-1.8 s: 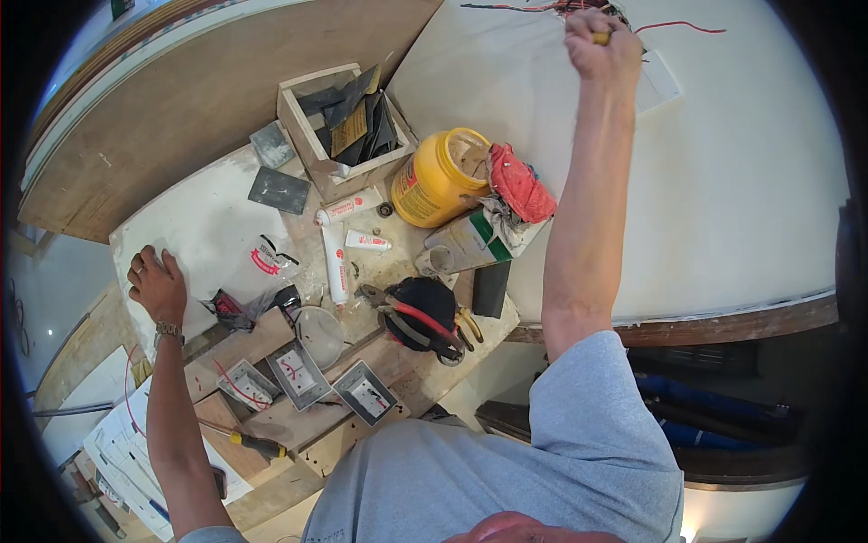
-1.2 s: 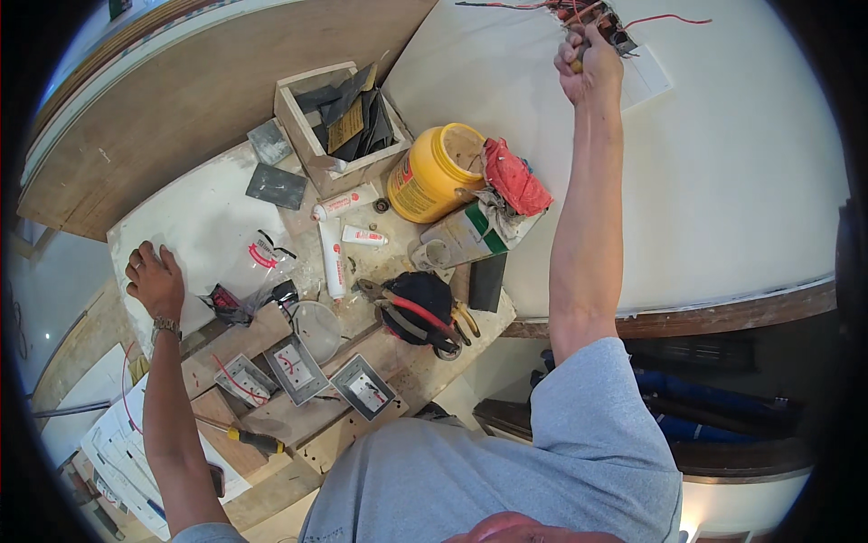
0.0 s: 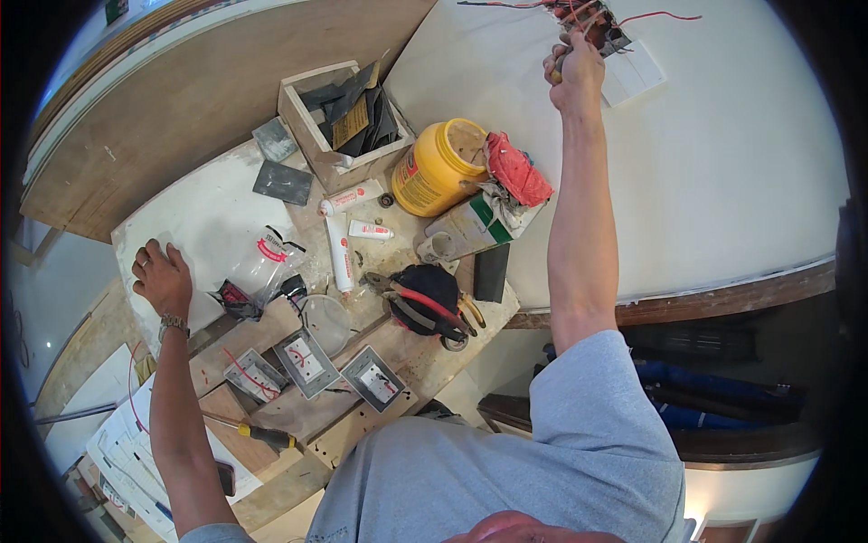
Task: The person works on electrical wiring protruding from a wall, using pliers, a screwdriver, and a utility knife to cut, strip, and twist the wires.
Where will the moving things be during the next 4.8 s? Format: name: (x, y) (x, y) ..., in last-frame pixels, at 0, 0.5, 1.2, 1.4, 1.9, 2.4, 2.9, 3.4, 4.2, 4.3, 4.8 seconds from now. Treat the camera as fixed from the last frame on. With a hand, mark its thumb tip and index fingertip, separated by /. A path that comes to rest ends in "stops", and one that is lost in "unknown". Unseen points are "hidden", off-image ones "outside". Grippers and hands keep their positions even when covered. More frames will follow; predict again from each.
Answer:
small black and yellow screwdriver: (567, 53) (566, 60) (581, 52) (582, 50) (576, 55) (390, 238) (385, 262) stops
yellow and black long-nose pliers: (468, 310) (468, 310) (468, 310) (468, 310) (468, 310) (468, 310) (465, 309) (463, 309) (548, 127) (557, 75) (556, 38)
right hand: (574, 38)/(564, 36) (579, 41)/(570, 41) (568, 49)/(578, 56) (566, 45)/(578, 51) (567, 42)/(568, 42) (397, 249)/(398, 236) (417, 277)/(415, 261) (461, 321)/(463, 303) (560, 130)/(536, 131) (553, 75)/(535, 78) (548, 21)/(542, 27)

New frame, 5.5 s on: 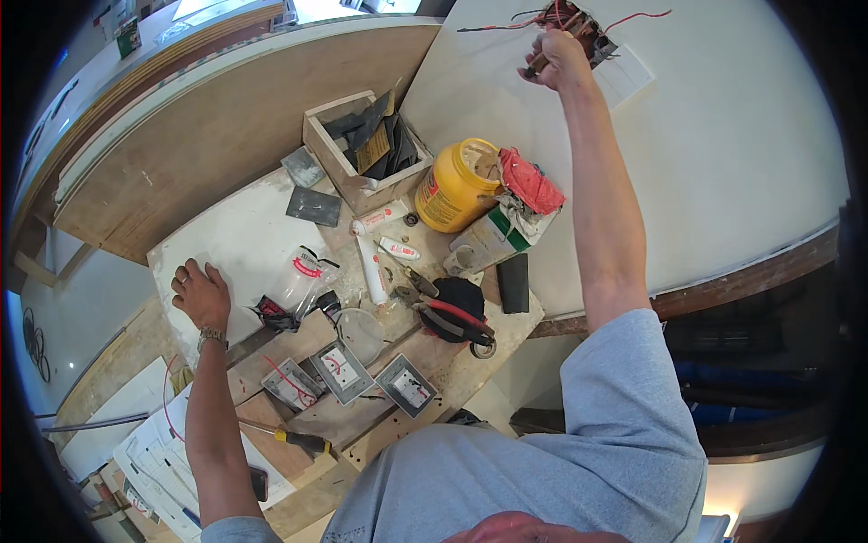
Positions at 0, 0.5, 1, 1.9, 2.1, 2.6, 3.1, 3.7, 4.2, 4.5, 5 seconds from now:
yellow and black long-nose pliers: (547, 46) (566, 54) (549, 55) (567, 62) (573, 64) (571, 67) (575, 69) (572, 79) (562, 72) (558, 68) (570, 73)
right hand: (539, 40)/(538, 36) (548, 55)/(550, 55) (542, 39)/(541, 45) (577, 52)/(565, 57) (574, 48)/(567, 53) (553, 62)/(558, 66) (578, 59)/(564, 66) (573, 70)/(566, 78) (571, 67)/(555, 73) (547, 68)/(550, 65) (565, 65)/(561, 70)

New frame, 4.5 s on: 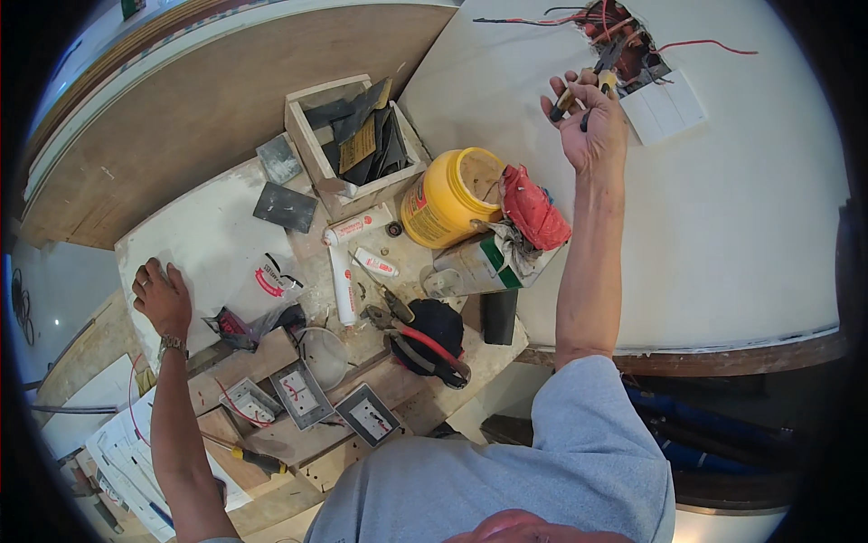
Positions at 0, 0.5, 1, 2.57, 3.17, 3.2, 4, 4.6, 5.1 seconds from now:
yellow and black long-nose pliers: (595, 81) (607, 90) (621, 101) (476, 230) (431, 264) (431, 263) (407, 376) (324, 390) (340, 393)
left hand: (168, 267)/(154, 261) (169, 267)/(154, 260) (169, 267)/(154, 260) (175, 264)/(160, 259) (176, 263)/(159, 256) (176, 263)/(159, 255) outside/(204, 512) (405, 506)/(412, 497) (359, 514)/(364, 505)
right hand: (580, 78)/(585, 75) (604, 80)/(596, 83) (613, 87)/(604, 96) (471, 227)/(468, 212) (429, 260)/(428, 250) (425, 266)/(424, 254) (403, 389)/(402, 372) (333, 405)/(321, 375) (343, 405)/(331, 380)

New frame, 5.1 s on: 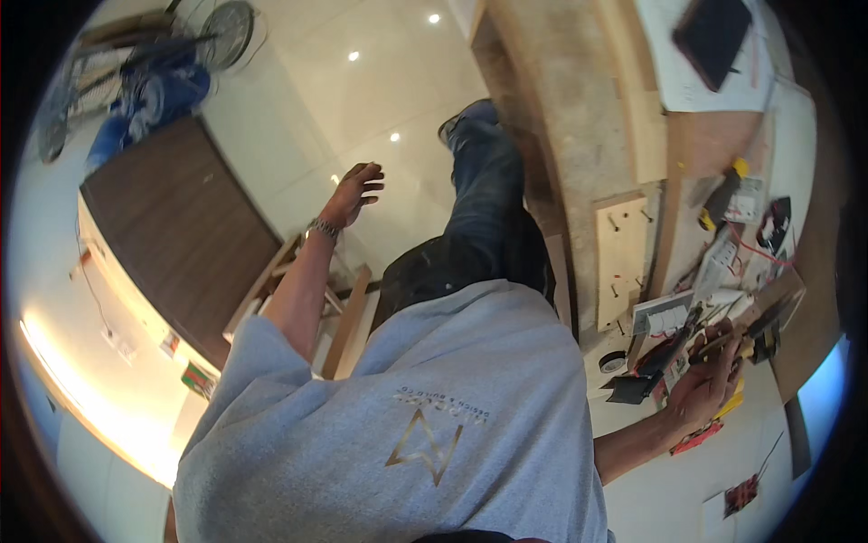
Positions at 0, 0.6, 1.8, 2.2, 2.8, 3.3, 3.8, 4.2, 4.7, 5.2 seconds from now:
yellow and black long-nose pliers: (736, 343) (708, 347) (644, 382) (680, 393) (733, 492) (732, 490) (726, 501) (724, 502) (739, 490) (752, 490)
left hand: (375, 164)/(384, 170) (780, 52)/(761, 29) unknown
right hand: (734, 348)/(736, 327) (706, 343)/(702, 333) (643, 375)/(641, 371) (679, 395)/(674, 384) (731, 496)/(735, 486) (726, 500)/(733, 489) (727, 510)/(726, 502) (729, 501)/(725, 495) (739, 496)/(743, 484) (743, 495)/(749, 497)

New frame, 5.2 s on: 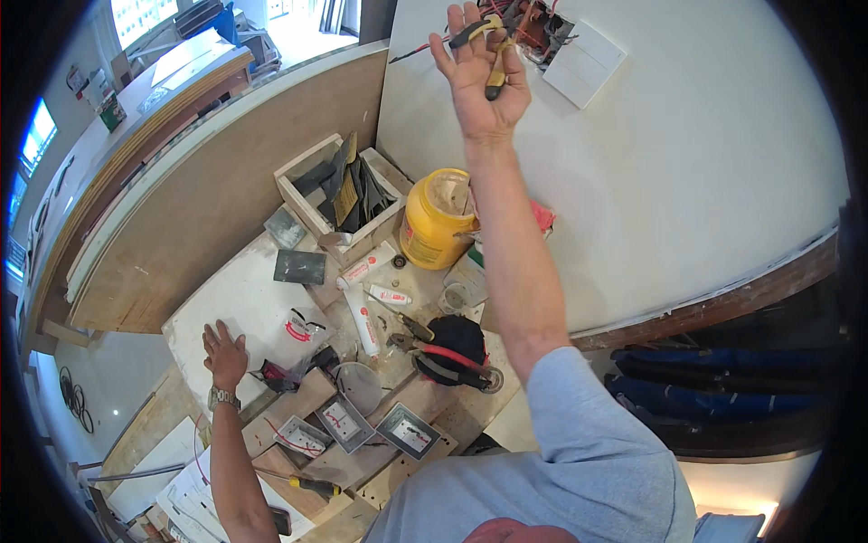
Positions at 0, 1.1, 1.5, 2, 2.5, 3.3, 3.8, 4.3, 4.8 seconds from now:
small black and yellow screwdriver: (411, 324) (411, 324) (411, 324) (411, 324) (411, 324) (411, 324) (411, 324) (422, 330) (417, 295)
yellow and black long-nose pliers: (496, 37) (484, 49) (492, 50) (491, 37) (487, 19) (498, 79) (431, 338) (491, 346) (529, 362)
left hand: (240, 341)/(217, 323) (239, 343)/(215, 326) (239, 343)/(215, 325) (240, 341)/(216, 324) (243, 339)/(219, 322) (241, 331)/(220, 322) (239, 339)/(229, 328) (411, 344)/(415, 328) (403, 308)/(411, 287)
right hand: (518, 48)/(510, 31) (458, 58)/(466, 43) (463, 56)/(479, 42) (455, 31)/(484, 42) outside/(473, 18) (479, 86)/(483, 86) (433, 351)/(439, 343) (485, 367)/(488, 363) (521, 380)/(530, 383)

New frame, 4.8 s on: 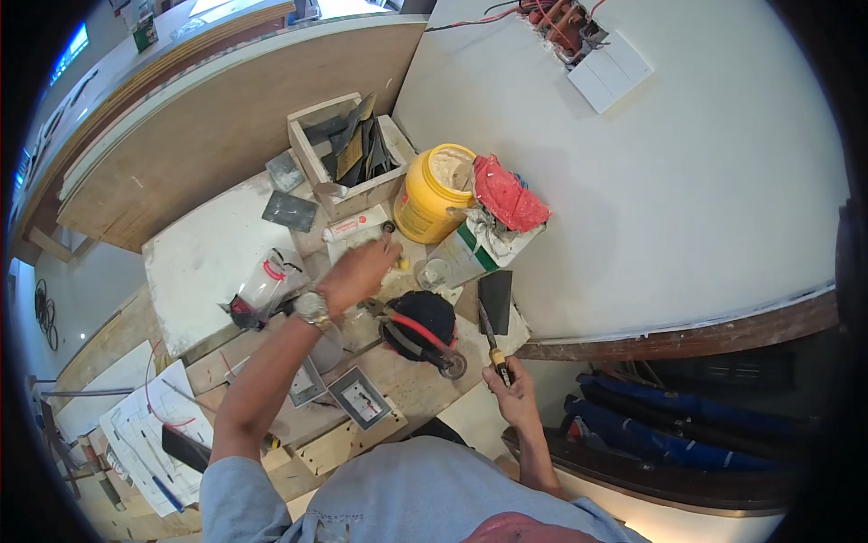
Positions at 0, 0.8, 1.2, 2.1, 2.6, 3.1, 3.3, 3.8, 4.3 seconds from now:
yellow and black long-nose pliers: (496, 354) (525, 322) (526, 306) (541, 41) (525, 60) (532, 85) (517, 53) (505, 15) (508, 9)
left hand: (382, 272)/(395, 253) outside outside (578, 6)/outside (558, 5)/outside outside outside outside outside
right hand: (485, 370)/(493, 376) (514, 337)/(513, 335) (518, 322)/(516, 322) (538, 61)/(530, 68) (527, 80)/(517, 92) (535, 100)/(523, 112) (508, 79)/(510, 83) (504, 32)/(514, 18) (497, 34)/(505, 27)

